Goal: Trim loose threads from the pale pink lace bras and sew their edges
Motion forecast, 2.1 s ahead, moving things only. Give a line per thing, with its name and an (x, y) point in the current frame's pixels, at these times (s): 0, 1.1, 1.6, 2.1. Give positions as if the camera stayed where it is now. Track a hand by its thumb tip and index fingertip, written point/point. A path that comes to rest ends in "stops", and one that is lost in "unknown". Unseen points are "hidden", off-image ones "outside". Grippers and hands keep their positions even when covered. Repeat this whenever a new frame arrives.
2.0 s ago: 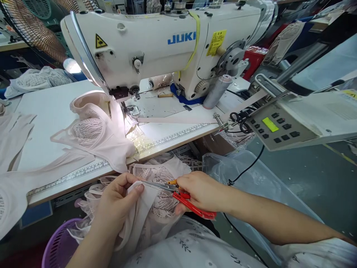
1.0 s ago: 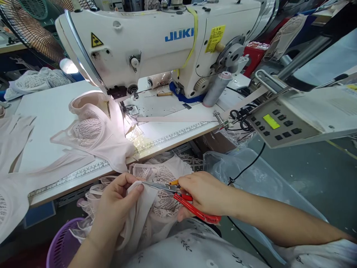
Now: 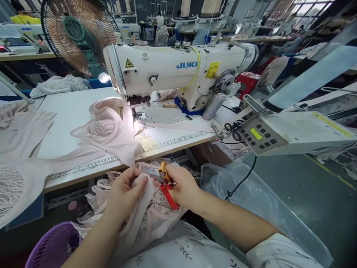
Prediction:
red and yellow handled scissors: (163, 181) (106, 160) (145, 153) (224, 143)
pale pink lace bra: (148, 203) (126, 217) (123, 232) hidden
left hand: (147, 178)/(145, 180) (99, 248)/(95, 226) unknown
right hand: (159, 185)/(170, 184) (125, 155)/(124, 160) (134, 163)/(141, 160) (226, 148)/(238, 148)

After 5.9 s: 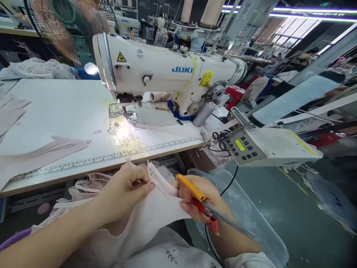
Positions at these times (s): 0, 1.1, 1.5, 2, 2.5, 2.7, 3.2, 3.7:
red and yellow handled scissors: (205, 206) (165, 192) (164, 186) (162, 178) (166, 178) (164, 176) (159, 169) (148, 179)
pale pink lace bra: (153, 208) (129, 221) (129, 223) (127, 220) (129, 217) (125, 214) (127, 209) (124, 210)
right hand: (182, 204)/(189, 206) (149, 193)/(153, 192) (146, 195)/(155, 191) (146, 183)/(154, 183) (147, 183)/(154, 182) (146, 182)/(153, 180) (144, 174)/(152, 175) (138, 181)/(143, 178)

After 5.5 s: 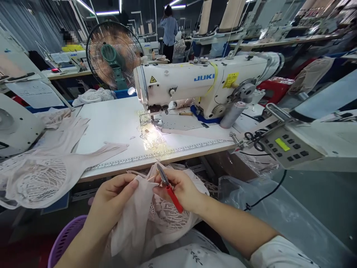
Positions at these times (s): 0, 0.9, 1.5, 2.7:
red and yellow handled scissors: hidden (206, 172) (214, 176) (191, 128)
pale pink lace bra: (152, 212) (180, 202) (180, 185) (178, 183)
left hand: (140, 179)/(141, 183) (187, 171)/(186, 183) (186, 163)/(185, 175) (181, 163)/(180, 174)

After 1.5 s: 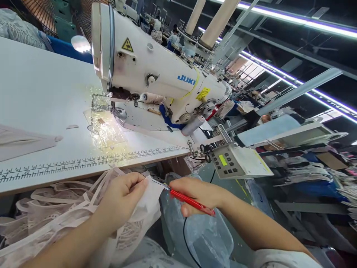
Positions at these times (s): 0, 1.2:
red and yellow handled scissors: (177, 194) (158, 131)
right hand: (178, 219)/(180, 202) (155, 137)/(163, 138)

